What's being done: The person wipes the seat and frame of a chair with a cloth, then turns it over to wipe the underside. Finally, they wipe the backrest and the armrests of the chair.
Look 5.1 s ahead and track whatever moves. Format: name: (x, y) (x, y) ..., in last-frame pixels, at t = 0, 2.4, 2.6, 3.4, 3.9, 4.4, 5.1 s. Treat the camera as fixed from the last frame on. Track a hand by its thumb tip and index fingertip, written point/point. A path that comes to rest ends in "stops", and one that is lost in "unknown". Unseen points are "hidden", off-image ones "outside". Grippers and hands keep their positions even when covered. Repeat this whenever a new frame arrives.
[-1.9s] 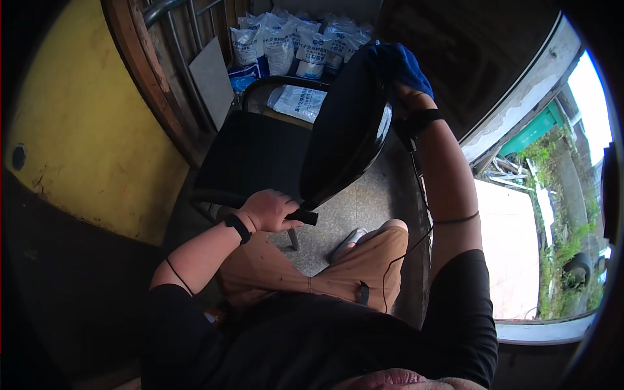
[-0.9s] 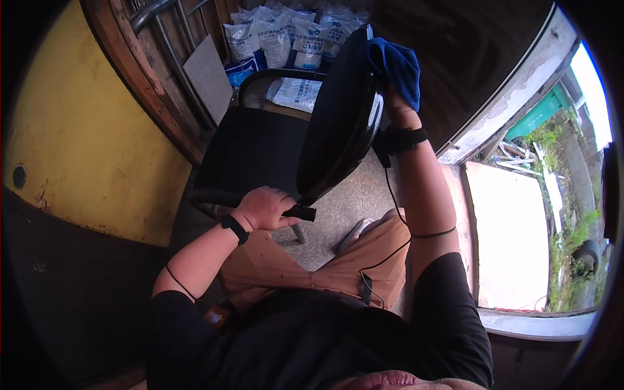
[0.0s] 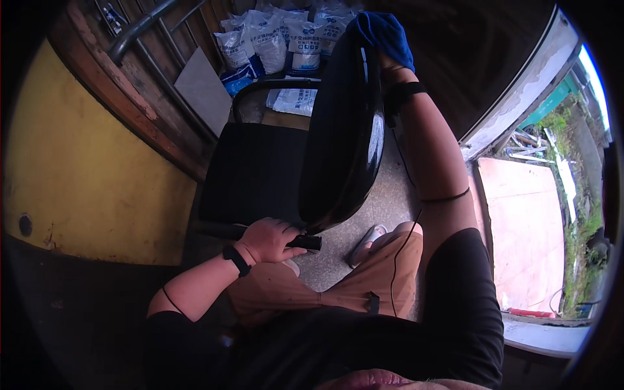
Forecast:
blue cloth: (386, 37) (443, 162) (448, 152) (461, 123) (457, 119) (444, 121) (386, 210)
left hand: (304, 251)/(296, 234) (329, 251)/(318, 238) (336, 250)/(325, 234) (297, 220)/(293, 208) (301, 189)/(298, 177) (301, 186)/(297, 176) (306, 187)/(302, 177)
right hand: (358, 28)/(357, 22) (394, 163)/(408, 148) (414, 145)/(418, 126) (433, 98)/(429, 92) (428, 65)/(424, 70) (421, 85)/(419, 80) (378, 191)/(378, 181)

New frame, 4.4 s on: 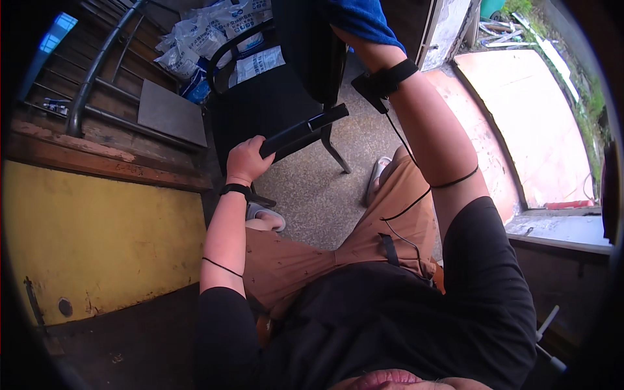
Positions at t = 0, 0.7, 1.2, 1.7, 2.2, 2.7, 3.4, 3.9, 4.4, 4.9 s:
blue cloth: (363, 19) (356, 136) (332, 123) (358, 132) (325, 119) (323, 120) (339, 131) (325, 161) (299, 135) (310, 132)
left hand: (271, 150)/(263, 142) (277, 148)/(268, 141) (283, 147)/(273, 139) (274, 146)/(267, 139) (276, 147)/(267, 138) (271, 151)/(263, 142) (287, 160)/(279, 154) (285, 159)/(276, 153) (283, 155)/(277, 139) (279, 161)/(272, 145)
right hand: outside (340, 120)/(337, 111) (302, 127)/(315, 125) (338, 117)/(333, 117) (299, 129)/(307, 125) (294, 131)/(304, 136) (315, 141)/(312, 140) (301, 166)/(298, 160) (298, 108)/(294, 102) (319, 117)/(313, 104)

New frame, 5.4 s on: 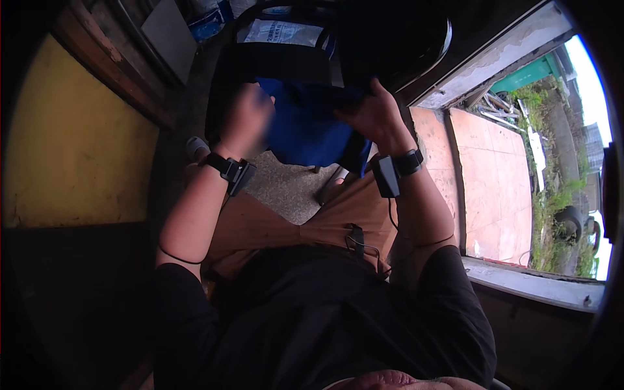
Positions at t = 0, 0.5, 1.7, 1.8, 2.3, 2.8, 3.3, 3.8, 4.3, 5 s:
blue cloth: (310, 125) (324, 128) (340, 122) (336, 129) (335, 128) (297, 117) (336, 127) (334, 131) (297, 121) (318, 126)
left hand: (273, 100)/(266, 87) (327, 118)/(323, 100) (343, 124)/(336, 117) (339, 123)/(334, 116) (350, 124)/(337, 116) (298, 127)/(295, 108) (342, 125)/(338, 117) (338, 123)/(335, 116) (337, 122)/(335, 113) (324, 137)/(324, 119)
right hand: (376, 75)/(348, 79) (352, 107)/(354, 105) (412, 5)/(433, 1) (414, 4)/(433, 1) (415, 8)/(432, 3) (417, 9)/(435, 3) stops

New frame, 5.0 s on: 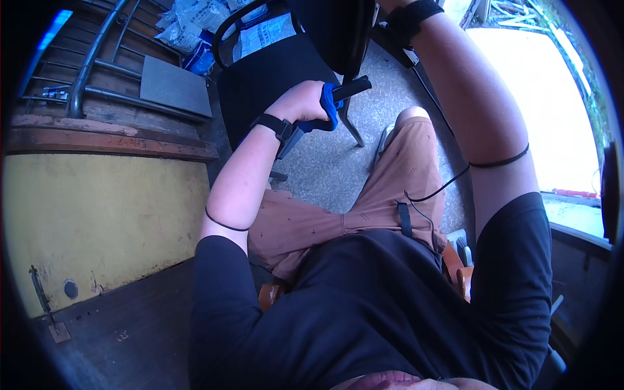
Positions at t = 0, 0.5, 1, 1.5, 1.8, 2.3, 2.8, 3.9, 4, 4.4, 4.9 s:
blue cloth: (322, 111) (274, 128) (326, 125) (328, 113) (318, 118) (331, 124) (328, 114) (322, 115) (302, 134) (285, 132) (280, 136)
left hand: (331, 120)/(325, 102) (332, 98)/(328, 92) (338, 114)/(336, 104) (332, 110)/(328, 96) (330, 108)/(323, 93) (348, 104)/(340, 90) (338, 97)/(334, 87) (322, 112)/(318, 91) (298, 125)/(293, 102) (290, 125)/(286, 103) (331, 99)/(330, 94)

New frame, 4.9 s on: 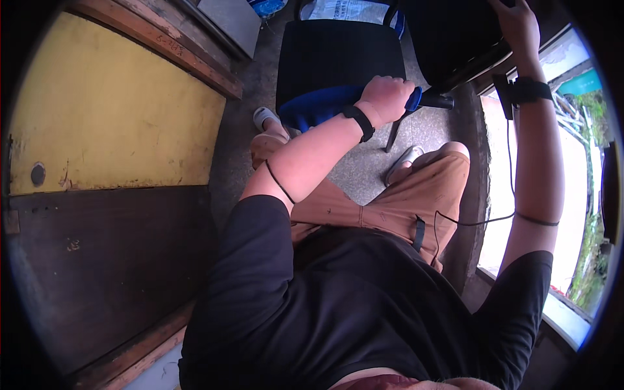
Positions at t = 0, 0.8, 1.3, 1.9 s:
blue cloth: (336, 105) (294, 120) (324, 118) (347, 117)
left hand: (402, 99)/(403, 93) (298, 115)/(290, 100) (335, 106)/(329, 91) (362, 112)/(368, 82)

